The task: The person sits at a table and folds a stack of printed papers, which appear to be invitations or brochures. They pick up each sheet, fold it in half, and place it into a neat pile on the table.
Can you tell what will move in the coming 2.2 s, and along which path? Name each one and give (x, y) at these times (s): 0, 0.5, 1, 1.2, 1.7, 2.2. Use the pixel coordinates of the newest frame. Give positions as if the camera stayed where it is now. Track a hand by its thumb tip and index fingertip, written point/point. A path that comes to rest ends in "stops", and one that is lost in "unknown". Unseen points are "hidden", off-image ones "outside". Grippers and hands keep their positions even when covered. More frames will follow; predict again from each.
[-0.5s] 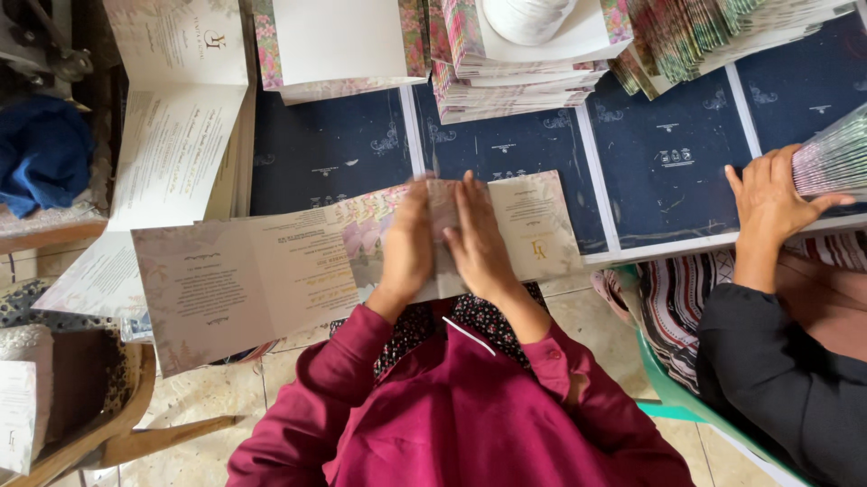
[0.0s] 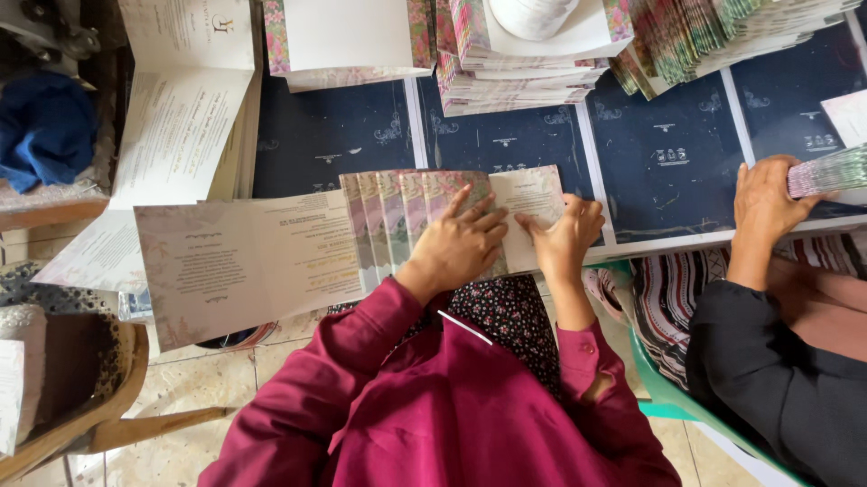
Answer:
floral printed invitation sheet: (523, 216) (523, 216) (520, 212) (499, 205) (463, 221) (464, 227)
left hand: (496, 255)/(505, 238) (486, 257)/(491, 238) (482, 253)/(493, 228) (482, 252)/(494, 226) (467, 231)/(478, 193) (497, 257)/(499, 241)
right hand: (518, 225)/(566, 203) (526, 230)/(572, 204) (600, 189)/(534, 166) (538, 194)/(495, 159) (494, 223)/(480, 193) (519, 224)/(571, 205)

